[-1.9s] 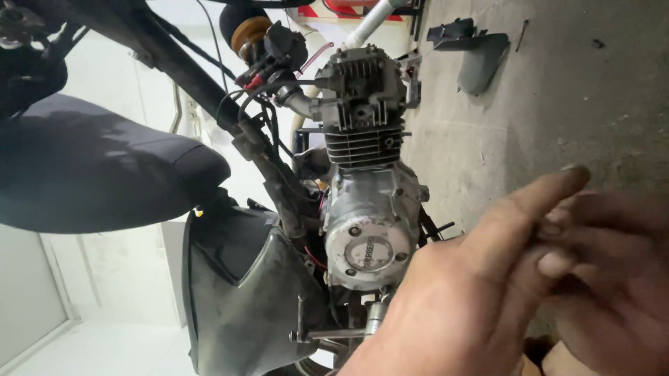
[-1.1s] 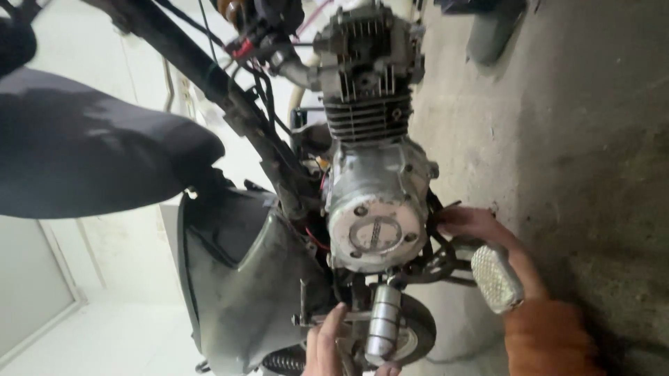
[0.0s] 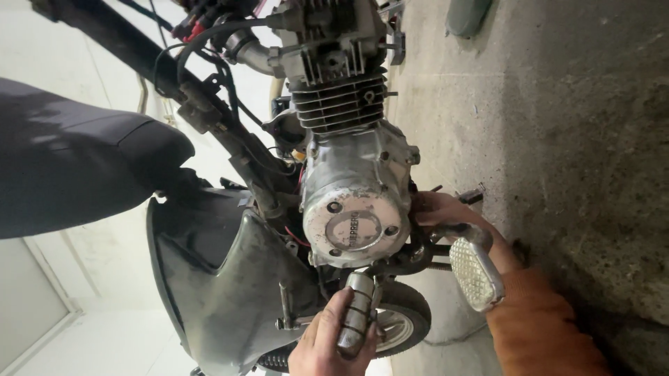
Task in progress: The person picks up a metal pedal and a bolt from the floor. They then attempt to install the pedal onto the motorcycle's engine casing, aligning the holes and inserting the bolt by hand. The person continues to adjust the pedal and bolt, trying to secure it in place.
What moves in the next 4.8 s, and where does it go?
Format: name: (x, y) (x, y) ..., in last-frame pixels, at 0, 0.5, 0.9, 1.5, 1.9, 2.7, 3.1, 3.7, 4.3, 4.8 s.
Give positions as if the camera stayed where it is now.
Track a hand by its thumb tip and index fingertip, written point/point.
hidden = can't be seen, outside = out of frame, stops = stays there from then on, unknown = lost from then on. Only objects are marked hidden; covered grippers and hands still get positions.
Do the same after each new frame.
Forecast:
chrome footpeg on black mounting bar: (356, 310) (356, 308) (356, 306) (356, 309) (355, 306) (350, 309) (345, 303) (342, 307) (347, 317) (333, 321)
left hand: (373, 327)/(343, 290) (368, 323)/(342, 289) (365, 326)/(345, 290) (362, 329)/(346, 290) (363, 327)/(348, 287) (363, 328)/(348, 286) (361, 318)/(348, 278) (357, 317)/(346, 278) (354, 336)/(340, 287) (429, 173)/(445, 34)
right hand: (416, 221)/(399, 209) (421, 224)/(411, 215) (418, 224)/(408, 219) (418, 222)/(402, 218) (416, 218)/(407, 228) (418, 227)/(409, 220) (412, 216)/(406, 223) (411, 217)/(405, 223) (443, 184)/(435, 206) (444, 207)/(454, 165)

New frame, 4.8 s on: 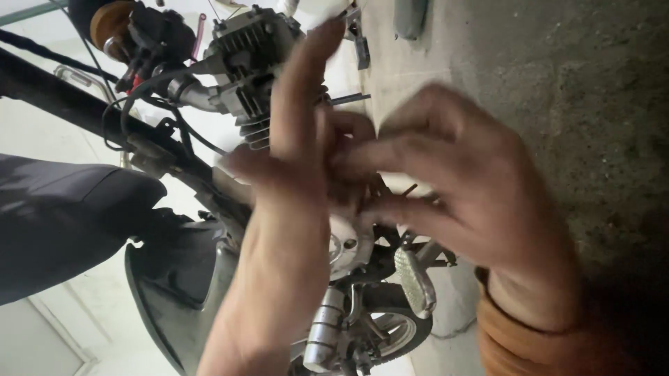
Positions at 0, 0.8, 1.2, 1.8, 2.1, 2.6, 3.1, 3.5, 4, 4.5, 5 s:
chrome footpeg on black mounting bar: (325, 327) (325, 327) (325, 327) (340, 312) (339, 314) (346, 325) (378, 315) (363, 306) (361, 312) (355, 309) (352, 312)
left hand: (222, 197)/(319, 44) (421, 208)/(386, 166) (308, 341)/(308, 320) (369, 312)/(367, 296) (364, 308)/(365, 295) (378, 314)/(374, 306) (404, 302)/(402, 289) (388, 298)/(387, 285) (389, 303)/(383, 292) (382, 303)/(376, 291) (377, 306)/(372, 295)
right hand: (359, 205)/(354, 166) (433, 130)/(433, 123) (390, 184)/(384, 182) (389, 184)/(386, 180) (391, 184)/(386, 180) (385, 186)/(381, 182) (389, 187)/(385, 181) (389, 186)/(387, 182) (389, 183)/(386, 186) stops

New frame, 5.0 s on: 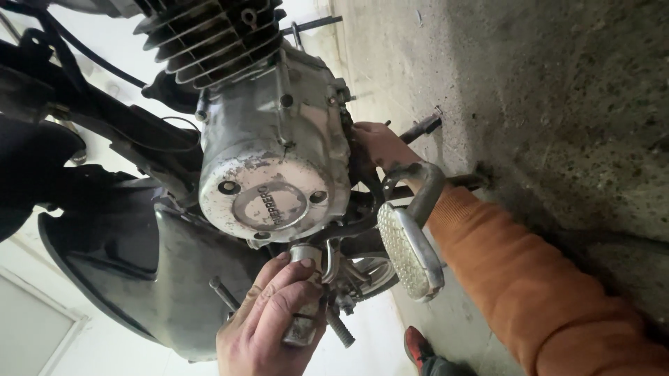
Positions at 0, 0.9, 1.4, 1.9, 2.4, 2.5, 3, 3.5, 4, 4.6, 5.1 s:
chrome footpeg on black mounting bar: (302, 294) (299, 297) (305, 323) (319, 299) (306, 307) (307, 306) (303, 302) (303, 302) (303, 307) (301, 305) (297, 303)
left hand: (321, 298)/(310, 288) (319, 308)/(308, 289) (341, 337)/(305, 284) (325, 340)/(325, 331) (314, 364)/(324, 338) (313, 360)/(324, 337) (312, 349)/(320, 331) (312, 348)/(318, 330) (315, 348)/(320, 333) (307, 346)/(315, 329) (302, 349)/(313, 328)
right hand: (350, 128)/(343, 138) (357, 129)/(357, 131) (339, 117)/(336, 113) (350, 117)/(346, 114) (343, 117)/(339, 112) (342, 117)/(338, 116) (351, 106)/(349, 120) (344, 111)/(340, 111) (347, 124)/(339, 103) (345, 120)/(335, 108) (346, 122)/(336, 100)

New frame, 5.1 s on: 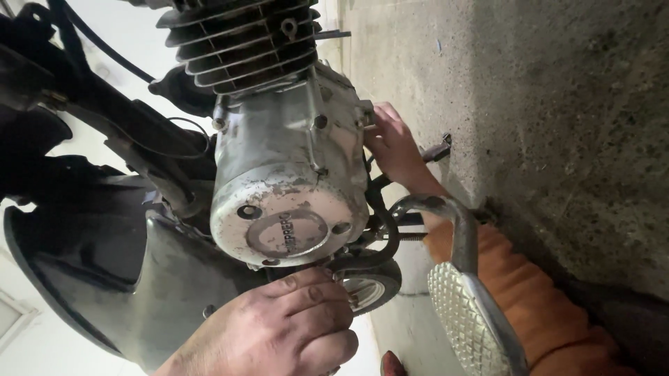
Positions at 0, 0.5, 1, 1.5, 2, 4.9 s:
left hand: (324, 356)/(338, 335) (328, 349)/(340, 336) (329, 355)/(340, 335) (332, 348)/(342, 331) (327, 351)/(342, 332) (322, 307)/(350, 291)
right hand: (363, 131)/(355, 108) (360, 136)/(353, 110) (356, 127)/(351, 110) (354, 126)/(350, 112) (358, 132)/(352, 112) (367, 134)/(367, 126)

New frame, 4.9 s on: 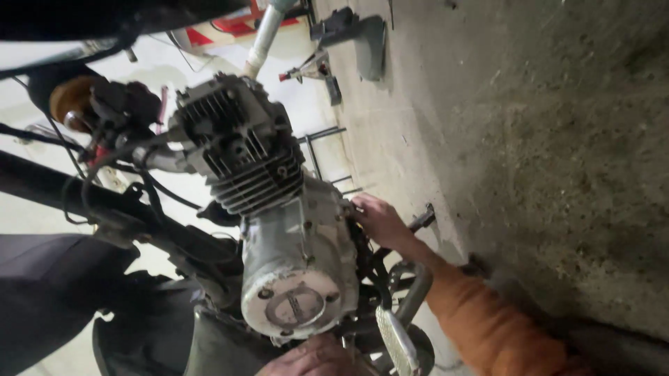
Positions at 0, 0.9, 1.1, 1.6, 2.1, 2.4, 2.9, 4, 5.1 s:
left hand: (322, 374)/(345, 356) outside/(348, 372) outside/(348, 368) outside/(349, 373) outside/(349, 372) outside/(354, 371) outside/(355, 370) outside/(356, 366) (333, 374)/(351, 360)
right hand: (350, 212)/(350, 205) (349, 213)/(345, 202) (347, 207)/(344, 198) (362, 247)/(354, 235) (361, 239)/(357, 228) (363, 240)/(360, 232) (363, 242)/(358, 231) (363, 239)/(360, 230) (371, 250)/(362, 246)

